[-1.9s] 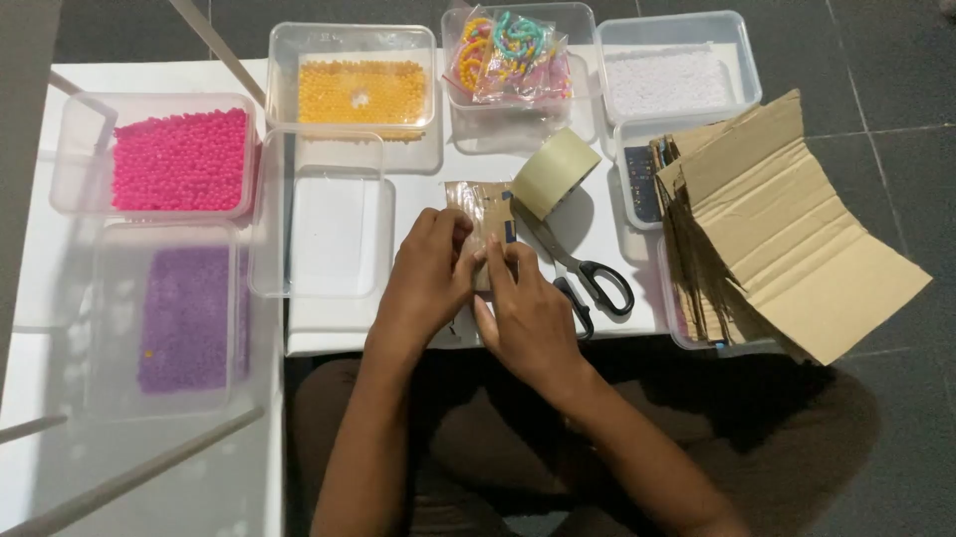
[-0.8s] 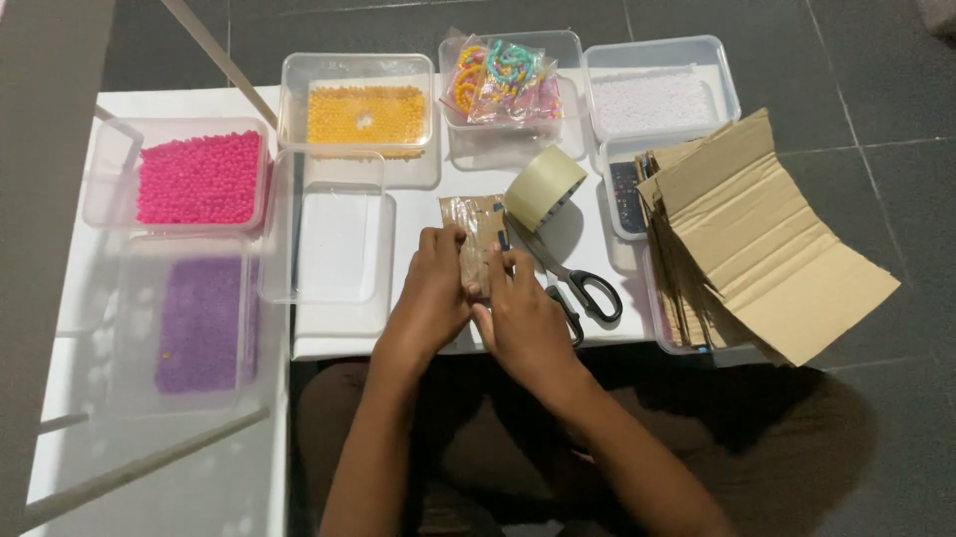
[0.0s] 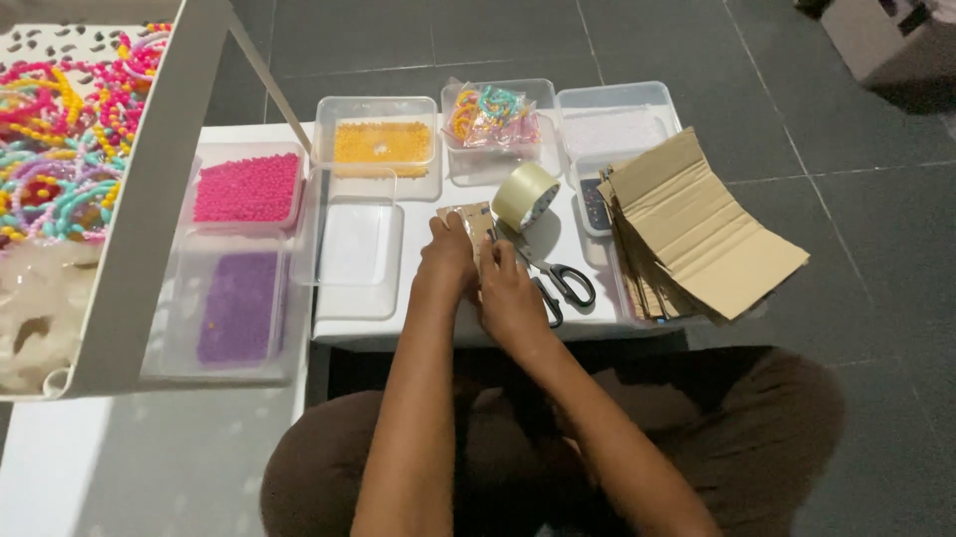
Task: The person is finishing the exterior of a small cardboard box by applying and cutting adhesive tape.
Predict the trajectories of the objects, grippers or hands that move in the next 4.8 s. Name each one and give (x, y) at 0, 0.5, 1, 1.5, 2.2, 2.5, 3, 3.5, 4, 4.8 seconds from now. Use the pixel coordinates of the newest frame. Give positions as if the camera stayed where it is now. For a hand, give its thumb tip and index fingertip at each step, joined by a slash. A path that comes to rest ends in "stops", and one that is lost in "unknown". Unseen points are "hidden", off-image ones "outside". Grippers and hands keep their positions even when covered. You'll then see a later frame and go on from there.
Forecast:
small taped cardboard packet with blue print: (469, 239) (482, 247) (481, 258) (471, 266) (477, 264) (471, 263) (464, 261) (464, 260) (469, 251) (458, 280)
left hand: (468, 287)/(455, 232) (479, 298)/(465, 239) (483, 299)/(463, 240) (474, 319)/(455, 267) (483, 305)/(466, 263) (480, 305)/(461, 267) (475, 296)/(454, 263) (472, 293)/(455, 260) (459, 291)/(443, 260) (469, 298)/(464, 288)
right hand: (485, 292)/(487, 240) (495, 301)/(501, 249) (492, 320)/(498, 263) (488, 324)/(492, 267) (485, 322)/(497, 262) (486, 313)/(492, 261) (485, 313)/(485, 255) (479, 315)/(484, 256) (465, 289)/(505, 233) (463, 285)/(473, 287)

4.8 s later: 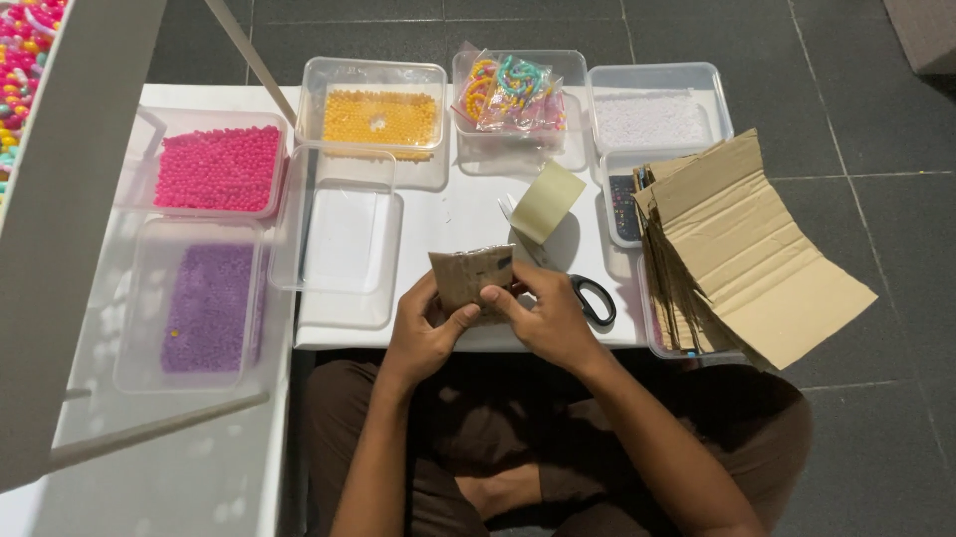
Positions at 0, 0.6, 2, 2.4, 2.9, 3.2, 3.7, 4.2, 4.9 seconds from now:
small taped cardboard packet with blue print: (474, 280) (483, 291) (456, 287) (435, 255) (456, 247) (493, 273) (503, 301) (496, 299) (479, 286)
left hand: (486, 304)/(480, 289) (487, 313)/(482, 305) (389, 313)/(457, 309) (461, 301)/(454, 277) (486, 302)/(463, 288) (486, 331)/(483, 313) (473, 322)/(473, 316) (459, 307)/(471, 296) (446, 294)/(456, 276)
right hand: (480, 290)/(490, 289) (508, 265)/(508, 221) (477, 312)/(456, 313) (518, 282)/(479, 255) (486, 295)/(482, 282) (500, 285)/(496, 254) (549, 269)/(545, 262) (547, 262)/(546, 275) (523, 264)/(526, 274)

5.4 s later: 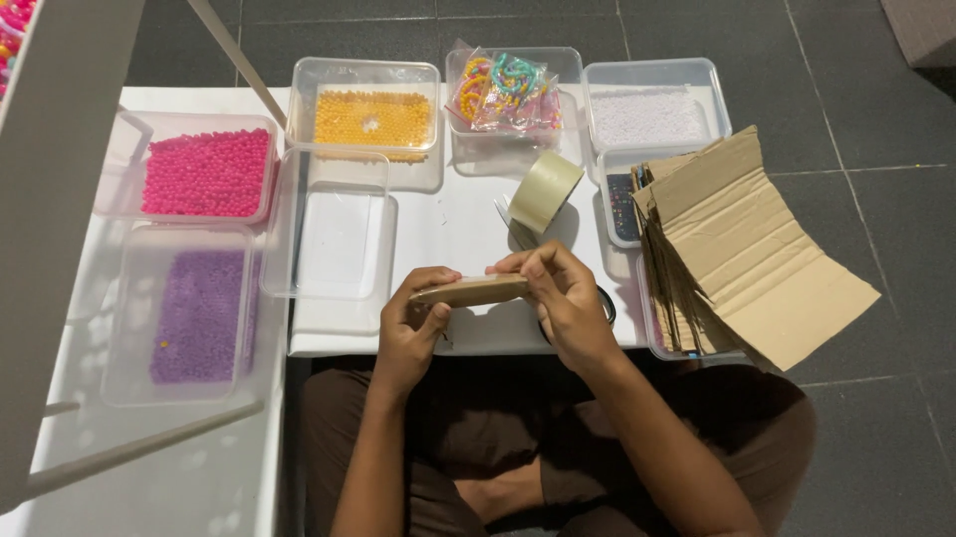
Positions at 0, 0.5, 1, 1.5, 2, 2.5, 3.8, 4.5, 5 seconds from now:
left hand: (448, 299)/(454, 281) (447, 292)/(457, 278) (431, 286)/(458, 274) (438, 290)/(464, 281) (423, 286)/(463, 280) (422, 287)/(463, 285) (432, 282)/(466, 269) (463, 297)/(461, 279) (446, 284)/(453, 264)
right hand: (528, 259)/(527, 276) (539, 253)/(522, 271) (534, 260)/(525, 277) (534, 261)/(525, 277) (522, 268)/(521, 280) (524, 279)/(525, 250) (536, 258)/(531, 245) (538, 254)/(533, 243) (532, 259)/(532, 249)

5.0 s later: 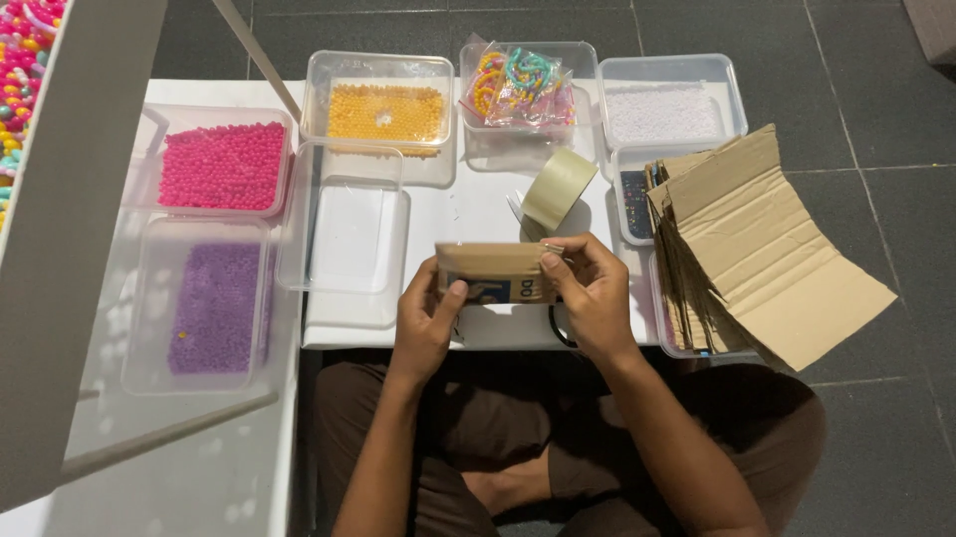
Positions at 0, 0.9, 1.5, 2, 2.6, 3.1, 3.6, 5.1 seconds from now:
small taped cardboard packet with blue print: (496, 273) (493, 283) (490, 286) (486, 286) (490, 289) (471, 284) (537, 298) (512, 296)
left hand: (461, 279)/(468, 259) (451, 283)/(467, 278) (445, 284)/(460, 278) (449, 289)/(465, 273) (447, 293)/(465, 272) (416, 289)/(435, 270) (500, 301)/(489, 260) (494, 289)/(501, 268)
right hand: (546, 256)/(545, 245) (553, 248)/(529, 253) (535, 269)/(521, 259) (524, 269)/(505, 257) (548, 249)/(505, 259) (523, 296)/(511, 244) (543, 288)/(541, 274) (523, 317)/(509, 289)

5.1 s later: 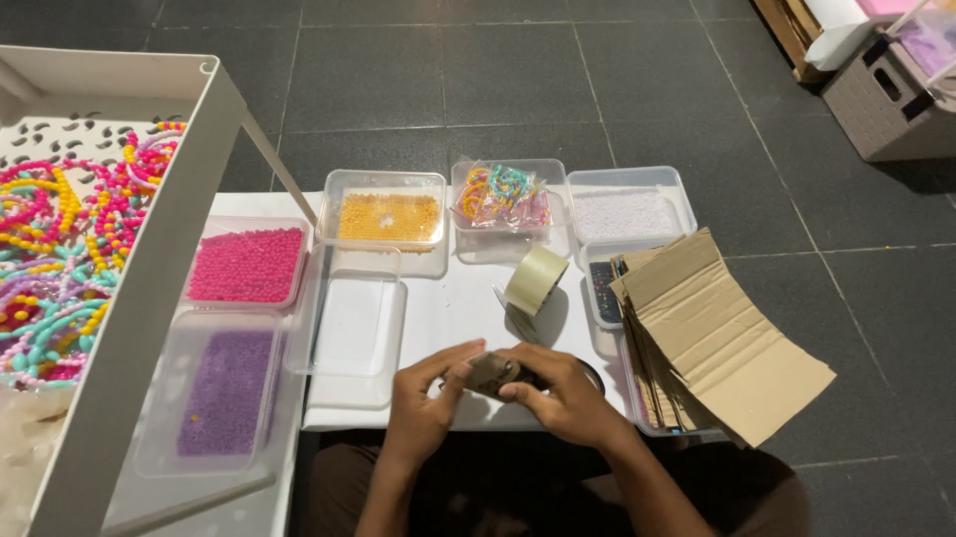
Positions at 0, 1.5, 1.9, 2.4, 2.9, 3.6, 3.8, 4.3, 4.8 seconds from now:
small taped cardboard packet with blue print: (490, 373) (478, 363) (483, 360) (475, 352) (369, 312) (381, 310) stops
creased plain cardboard sheet: (717, 336) (717, 336) (717, 336) (717, 336) (717, 336) (717, 336) (717, 336) (709, 323) (697, 303)
left hand: (472, 367)/(480, 348) (414, 354)/(461, 339) (451, 362)/(465, 342) (459, 354)/(456, 341) (373, 332)/(348, 335) (387, 331)/(366, 326) (389, 333)/(364, 315) (395, 333)/(370, 315) (401, 342)/(379, 319)
right hand: (501, 393)/(488, 366) (526, 339)/(494, 345) (528, 335)/(496, 338) (515, 338)/(499, 319) (513, 341)/(507, 319) (502, 347)/(493, 335) (503, 348)/(501, 341) (574, 310)/(603, 293) (584, 323)/(619, 289)

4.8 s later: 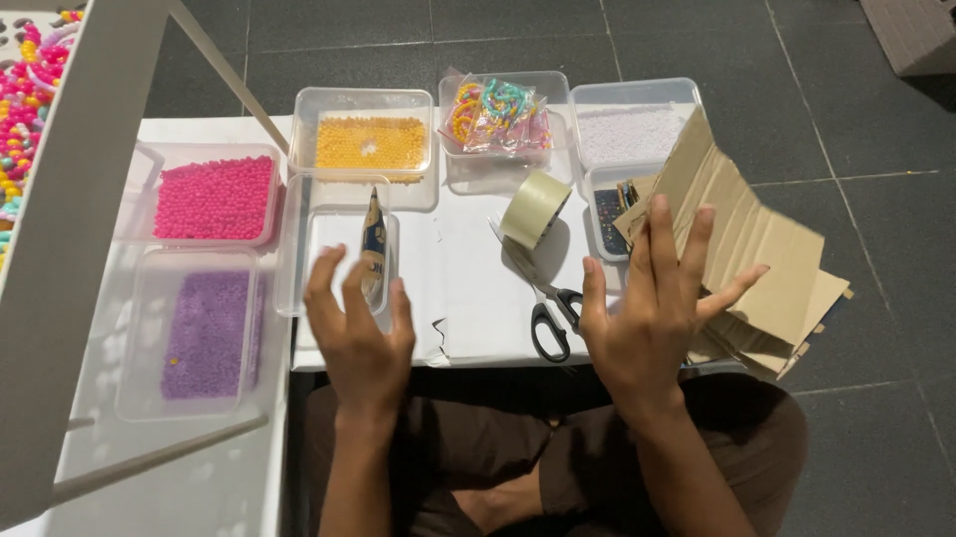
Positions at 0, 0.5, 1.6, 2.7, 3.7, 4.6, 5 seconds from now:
creased plain cardboard sheet: (727, 239) (525, 250) (512, 279) (489, 293) (487, 291) (487, 290) (493, 311)
clear bag of yellow and pink bead bracelets: (471, 115) (471, 115) (471, 115) (471, 115) (466, 106) (460, 97) (450, 230)
left hand: (395, 284)/(369, 258) (386, 293)/(463, 262) (445, 321)/(432, 299) (468, 281)/(429, 242) (462, 278)/(430, 234) (464, 277)/(434, 232) (479, 292)/(423, 231)
right hand: (597, 262)/(638, 224) (486, 379)/(474, 362) (544, 286)/(547, 247) (508, 287)/(515, 269) (476, 123)/(463, 106) (497, 103)/(489, 94) (496, 225)/(471, 213)

